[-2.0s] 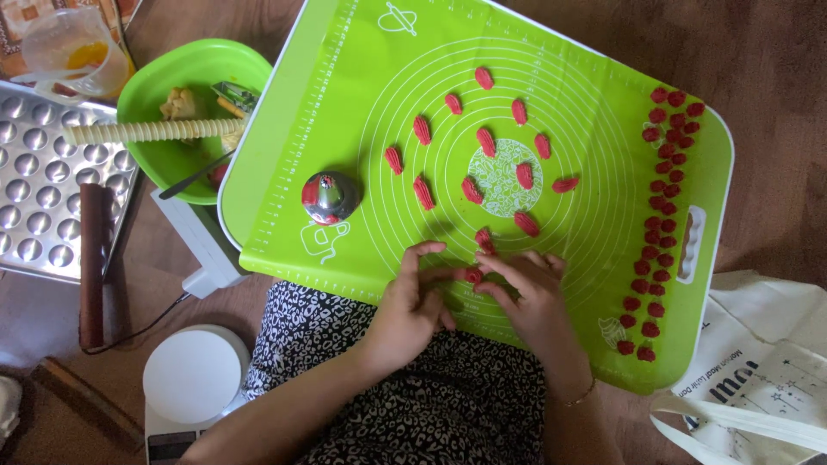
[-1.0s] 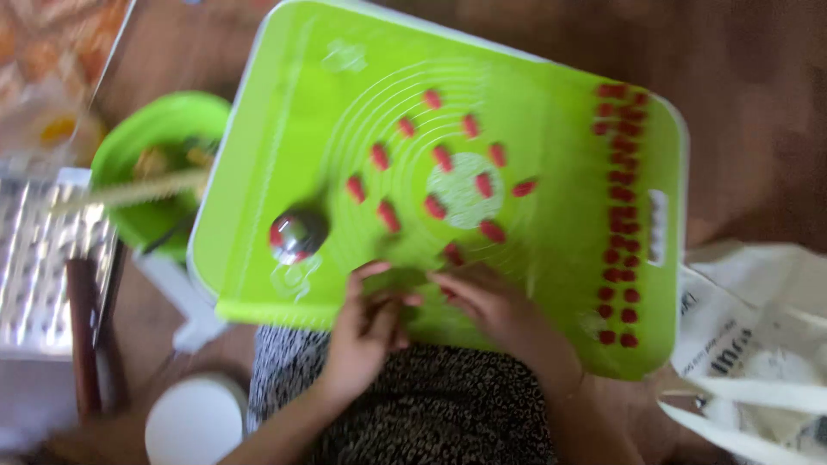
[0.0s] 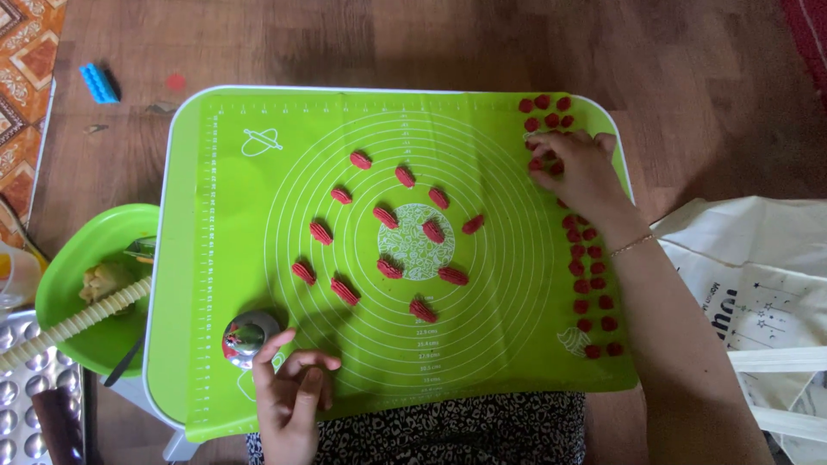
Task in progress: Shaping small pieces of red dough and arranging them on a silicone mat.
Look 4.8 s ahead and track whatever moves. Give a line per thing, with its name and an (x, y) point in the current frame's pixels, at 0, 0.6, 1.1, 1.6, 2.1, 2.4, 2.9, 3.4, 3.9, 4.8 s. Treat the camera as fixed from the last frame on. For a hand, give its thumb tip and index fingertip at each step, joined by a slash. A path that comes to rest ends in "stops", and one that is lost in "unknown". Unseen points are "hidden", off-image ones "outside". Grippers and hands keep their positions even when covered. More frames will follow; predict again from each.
left hand: (316, 370)/(293, 337) (317, 370)/(295, 336) (324, 367)/(312, 337) (390, 352)/(384, 296) (392, 328)/(405, 279) (391, 322)/(402, 275) (390, 331)/(401, 284) (374, 353)/(374, 298) (378, 365)/(374, 306) (369, 360)/(356, 319)
right hand: (533, 175)/(528, 143) (531, 173)/(528, 135) (579, 252)/(577, 253) (428, 333)/(433, 308) (431, 318)/(427, 308) (426, 315)/(426, 295) (425, 317)/(430, 309) (426, 315)/(422, 299) (425, 318)/(439, 310) (428, 327)/(423, 312)

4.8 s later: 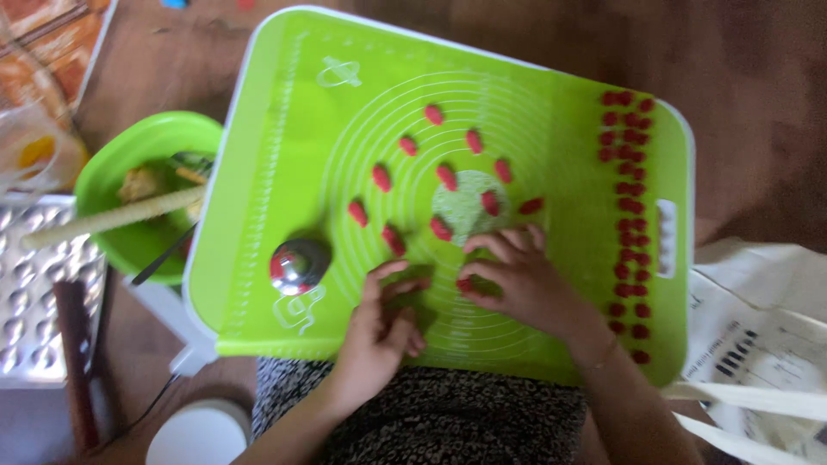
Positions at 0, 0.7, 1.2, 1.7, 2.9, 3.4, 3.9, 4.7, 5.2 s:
small red dough piece: (465, 285) (600, 175) (607, 170) stops
small red dough piece: (499, 248) (499, 248) (499, 248) (504, 250) (500, 254) (497, 258) (500, 258) (501, 260) (534, 256)
left hand: (411, 311)/(406, 269) (403, 309)/(394, 263) (404, 308)/(397, 267) (482, 294)/(482, 226) (488, 280)/(501, 217) (442, 302)/(438, 252) (429, 302)/(425, 251) (431, 302)/(427, 258) (435, 300)/(429, 261)
right hand: (468, 294)/(468, 278) (597, 184)/(603, 173) (601, 182)/(621, 166) (511, 266)/(515, 250) (502, 256)/(511, 252) (499, 264)/(496, 246) (510, 266)/(486, 232) (513, 271)/(472, 232) (530, 268)/(526, 260)

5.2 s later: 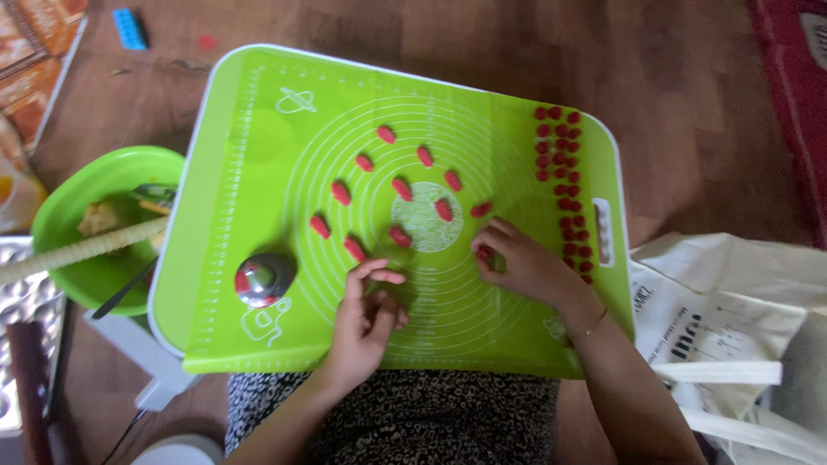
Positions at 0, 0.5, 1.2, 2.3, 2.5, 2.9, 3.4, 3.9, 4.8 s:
small red dough piece: (483, 254) (542, 192) stops
left hand: (394, 301)/(386, 265) (391, 302)/(384, 264) (390, 302)/(384, 266) (455, 281)/(448, 223) (466, 267)/(461, 205) (475, 252)/(476, 192) (473, 247)/(476, 192) (463, 246)/(466, 196) (449, 272)/(450, 219)
right hand: (483, 266)/(478, 259) (539, 200)/(535, 192) (561, 196)/(559, 178) (482, 209)/(480, 197) (483, 218)/(482, 208) (487, 217)/(484, 210) (487, 222)/(488, 195) (487, 216)/(482, 199) (482, 215)/(492, 184)

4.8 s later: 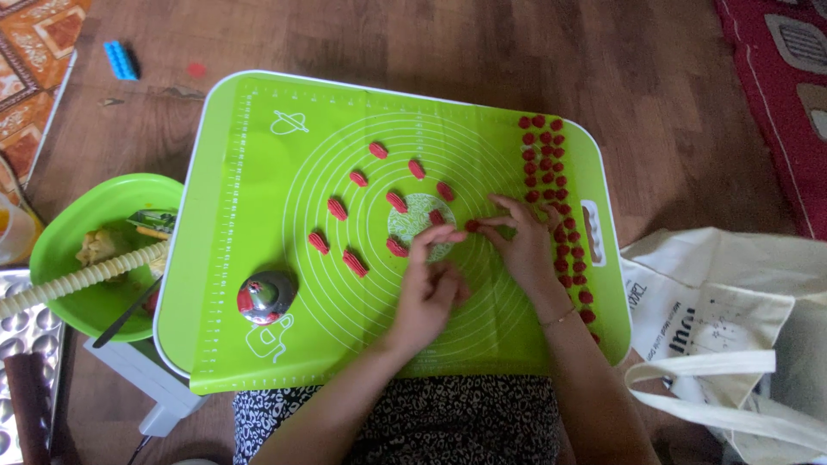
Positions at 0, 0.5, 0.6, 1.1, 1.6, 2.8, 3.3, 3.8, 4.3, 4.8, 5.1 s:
small red dough piece: (472, 225) (471, 223) (473, 225) (488, 228) (545, 209) (538, 210) stops
left hand: (451, 279)/(449, 227) (334, 350)/(323, 307) (308, 373)/(293, 334) (265, 420)/(244, 390) (274, 416)/(258, 390) (399, 265)/(420, 202) (424, 221)/(442, 174) (424, 209)/(450, 171) (422, 216)/(450, 180) (413, 226)/(440, 186) (408, 231)/(434, 184)
right hand: (479, 222)/(487, 192) (476, 231)/(465, 209) (477, 232)/(462, 213) (485, 237)/(484, 222) (538, 217)/(543, 207) (442, 232)/(445, 219) (444, 227)/(444, 220) (447, 225)/(449, 211) (441, 227)/(447, 223) stops

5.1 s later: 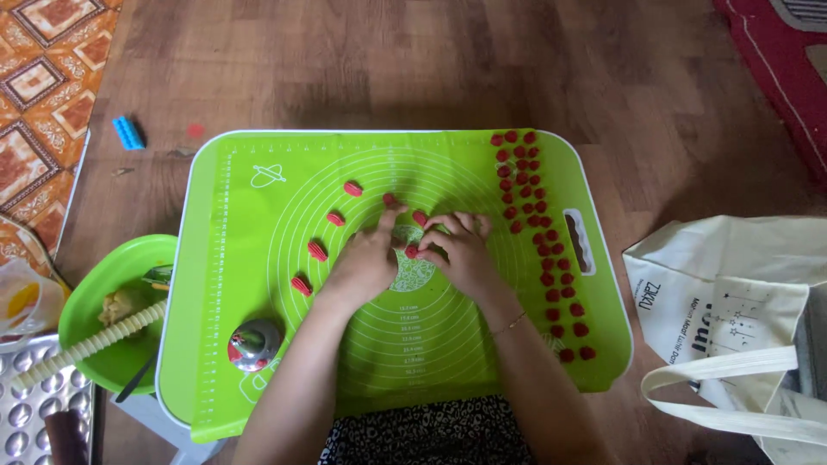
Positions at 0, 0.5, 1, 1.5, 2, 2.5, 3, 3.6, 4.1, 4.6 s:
small red dough piece: (412, 251) (410, 250) (413, 251) (419, 255) (535, 239) (523, 240) stops
left hand: (377, 266)/(400, 216) (373, 258)/(385, 205) (382, 243)/(386, 199) (384, 245)/(388, 198) (383, 242)/(388, 193) (382, 242)/(385, 193) (365, 232)/(374, 188) (386, 245)/(409, 200) (387, 244)/(412, 195) (386, 235)/(409, 193)
right hand: (417, 255)/(423, 249) (416, 257)/(410, 238) (412, 261)/(410, 245) (415, 263)/(417, 250) (532, 240)/(535, 227) (522, 249)/(521, 225) (555, 225)/(564, 203) (426, 234)/(431, 220) (425, 229)/(425, 218) (426, 225)/(429, 218)

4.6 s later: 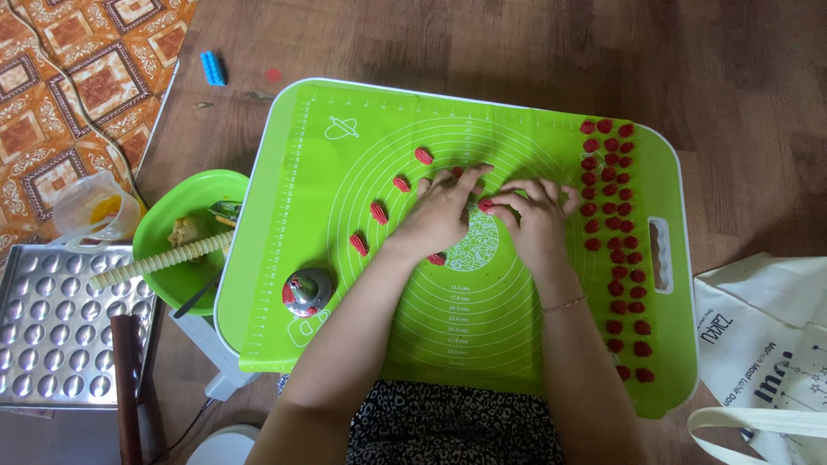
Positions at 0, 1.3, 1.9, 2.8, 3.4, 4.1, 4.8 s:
small red dough piece: (485, 204) (490, 206) (608, 252) (594, 261) stops
left hand: (454, 211)/(486, 171) (450, 205)/(470, 156) (448, 204)/(469, 152) (416, 225)/(425, 199) (426, 230)/(441, 203) (416, 232)/(432, 208) (407, 237)/(420, 212)
right hand: (492, 208)/(497, 202) (488, 218)/(484, 181) (603, 258)/(624, 222) (443, 275)/(455, 253) (444, 266)/(446, 255) (444, 264)/(448, 258) (438, 262)/(434, 246)

